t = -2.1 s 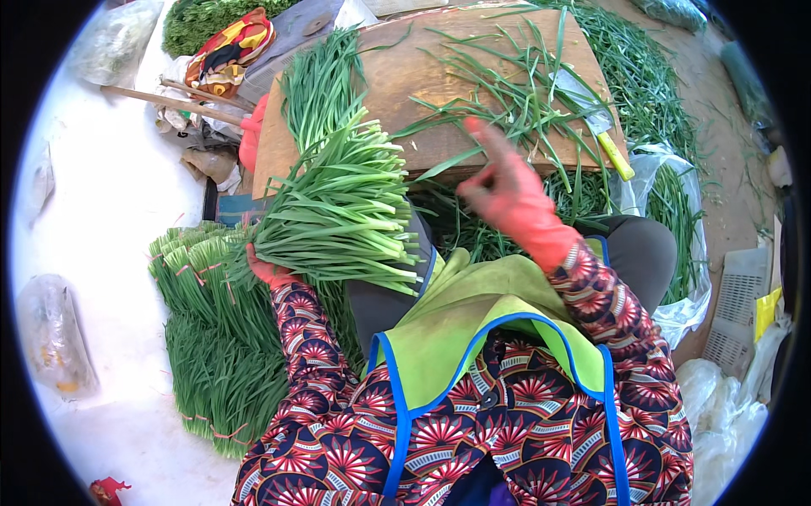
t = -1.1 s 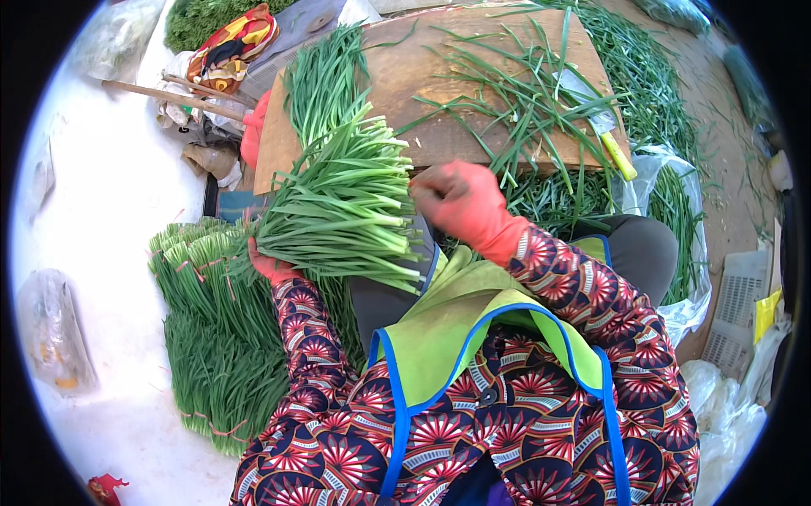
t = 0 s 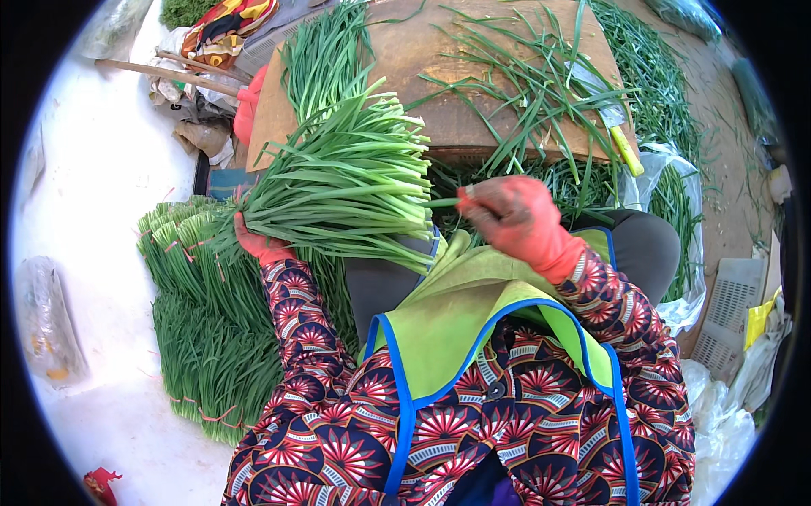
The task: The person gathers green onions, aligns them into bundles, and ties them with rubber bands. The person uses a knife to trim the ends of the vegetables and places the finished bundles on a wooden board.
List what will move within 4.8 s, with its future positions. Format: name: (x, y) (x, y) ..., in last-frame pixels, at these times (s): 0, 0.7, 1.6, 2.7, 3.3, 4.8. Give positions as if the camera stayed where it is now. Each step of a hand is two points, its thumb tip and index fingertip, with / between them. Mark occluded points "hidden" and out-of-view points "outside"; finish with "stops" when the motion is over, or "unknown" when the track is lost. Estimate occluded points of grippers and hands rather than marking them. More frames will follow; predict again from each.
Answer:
large bunch of green onions: (340, 186) (333, 184) (345, 191) (344, 196) (277, 162) (359, 151)
left hand: (238, 214)/(249, 190) (247, 216)/(253, 196) (246, 219)/(258, 200) (229, 222)/(232, 196) (226, 149)/(227, 78) (245, 155)/(248, 147)
right hand: (464, 209)/(470, 200) (422, 266)/(419, 259) (415, 151)/(410, 145) (461, 184)/(460, 180) (429, 160)/outside (453, 251)/(452, 247)

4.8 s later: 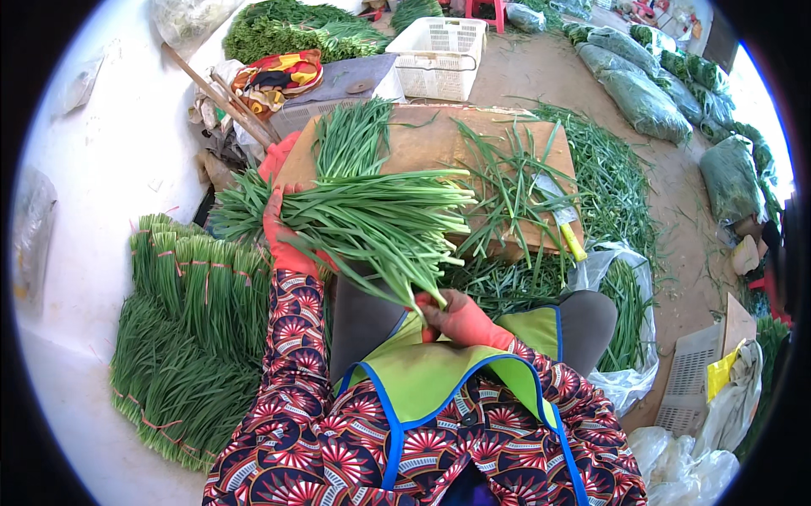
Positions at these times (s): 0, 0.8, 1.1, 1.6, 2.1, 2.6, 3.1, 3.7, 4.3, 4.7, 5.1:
large bunch of green onions: (361, 220) (348, 233) (350, 234) (339, 234) (358, 240) (344, 235) (341, 240) (336, 241) (341, 243) (333, 242) (338, 249)
left hand: (275, 193)/(278, 188) (254, 213)/(262, 204) (261, 210)/(271, 202) (263, 207)/(267, 198) (268, 206)/(276, 196) (253, 220)/(261, 210) (250, 227)/(259, 218) (249, 229)/(259, 221) (249, 238)/(258, 228) (247, 237)/(255, 229) (244, 244)/(255, 230)
right hand: (422, 303)/(420, 304) (442, 306)/(441, 298) (428, 264)/(423, 238) (422, 257)/(417, 246) (489, 274)/(483, 269) (446, 260)/(452, 239) (434, 264)/(428, 245) (490, 246)/(499, 236) (434, 270)/(433, 267) (388, 275)/(390, 277) (449, 283)/(449, 272)

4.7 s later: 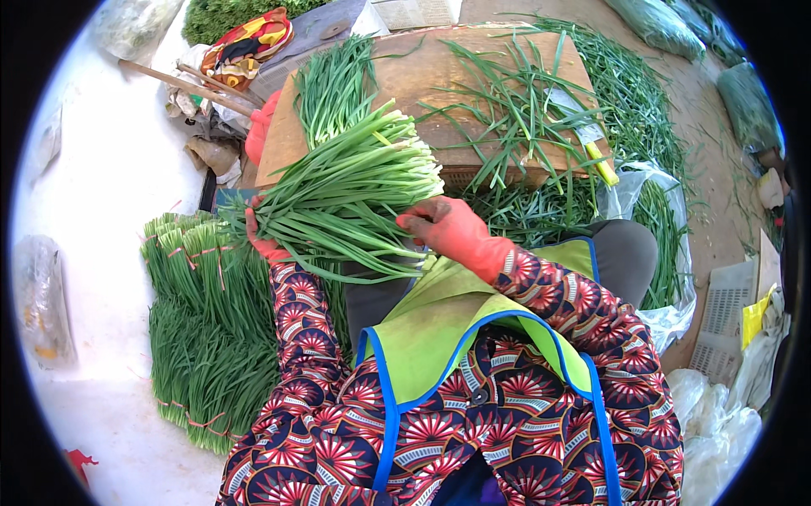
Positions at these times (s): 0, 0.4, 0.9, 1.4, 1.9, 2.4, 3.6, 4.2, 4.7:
large bunch of green onions: (340, 195) (346, 201) (339, 213) (341, 218) stops
left hand: (247, 213)/(254, 202) (245, 221)/(254, 204) (247, 225)/(255, 207) (241, 227)/(249, 207) (241, 227)/(242, 211) (240, 228)/(242, 206) (237, 217)/(239, 194) (240, 223)/(245, 200) (241, 222)/(244, 199)
right hand: (399, 225)/(404, 226) (472, 223)/(471, 211) (423, 222)/(432, 213) (410, 239)/(417, 235) (478, 211)/(454, 173) (530, 199)/(534, 201) (501, 157)/(498, 148) (433, 212)/(424, 206) (424, 220)/(415, 191)

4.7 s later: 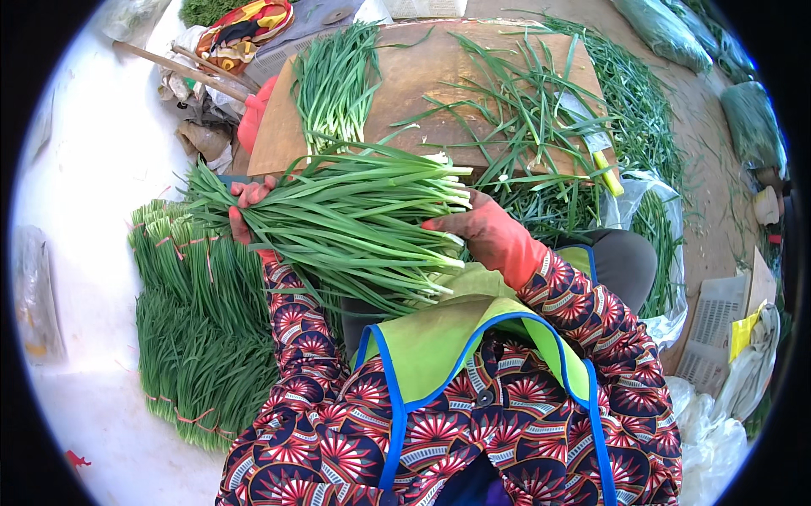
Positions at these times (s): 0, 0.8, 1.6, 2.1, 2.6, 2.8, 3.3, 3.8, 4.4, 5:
right hand: (427, 225)/(418, 193) (430, 225)/(420, 201) (436, 202)/(420, 200) (446, 189)/(435, 187) (430, 229)/(413, 213) (438, 202)/(420, 196) (437, 192)/(424, 176) (448, 243)/(426, 221) (449, 241)/(431, 230) (462, 257)/(422, 233)

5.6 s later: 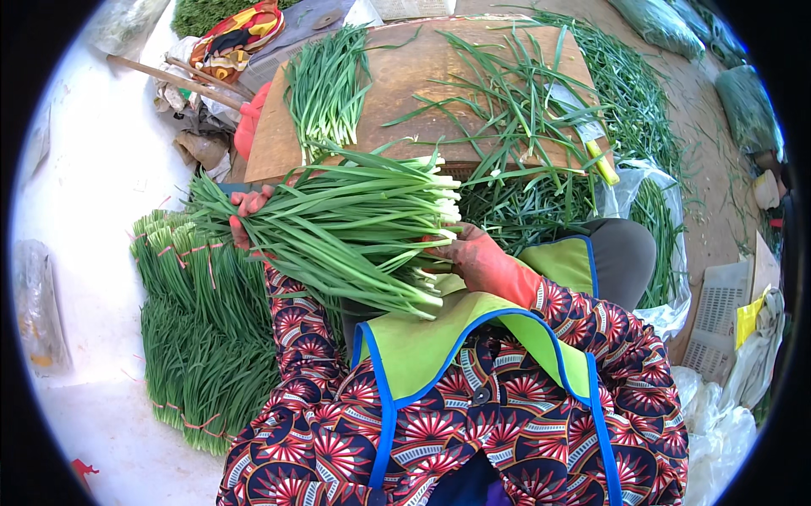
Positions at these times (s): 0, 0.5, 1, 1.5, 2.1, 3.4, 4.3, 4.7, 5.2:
left hand: (233, 223)/(236, 200) (230, 224)/(235, 202) (238, 219)/(245, 203) (242, 220)/(245, 200) (240, 222)/(242, 201) (262, 205)/(247, 199) (233, 216)/(242, 201) (231, 222)/(238, 205) (233, 216)/(240, 199)
right hand: (425, 248)/(419, 222) (426, 209)/(416, 205) (395, 228)/(393, 204) (385, 255)/(370, 218) (421, 290)/(400, 271) (408, 249)/(436, 245) (521, 224)/(533, 228) (601, 170)/(609, 160) (452, 242)/(453, 249)

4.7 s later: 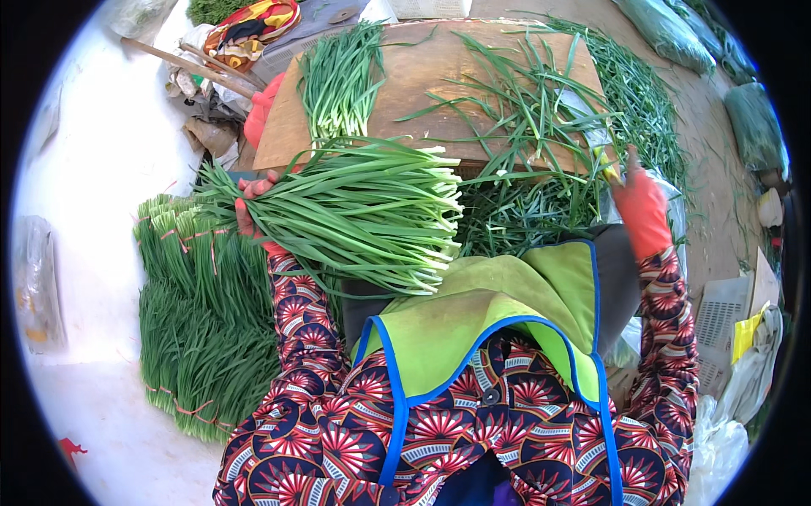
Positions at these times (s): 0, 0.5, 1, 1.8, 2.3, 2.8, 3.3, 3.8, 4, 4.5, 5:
large bunch of green onions: (345, 215) (345, 212) (356, 206) (324, 232) (325, 226) (318, 236) (322, 239) (321, 239) (322, 246) (321, 252) (316, 256)
left hand: (240, 205)/(249, 188) (243, 199)/(251, 181) (242, 202)/(245, 183) (203, 248)/(198, 223) (209, 248)/(203, 218) (199, 269)/(189, 241) (197, 271)/(187, 245) (196, 282)/(184, 259) (196, 288)/(187, 272) (185, 310)/(191, 308) (184, 311)/(193, 310)
right hand: (611, 179)/(620, 169) (462, 238)/(462, 245) (521, 201)/(511, 195) (457, 266)/(455, 268) (451, 156)/(427, 130) (502, 170)/(507, 153) (478, 196)/(482, 193) (475, 213)/(489, 213) (515, 202)/(525, 198) (454, 151)/(454, 130) (491, 142)/(494, 124)

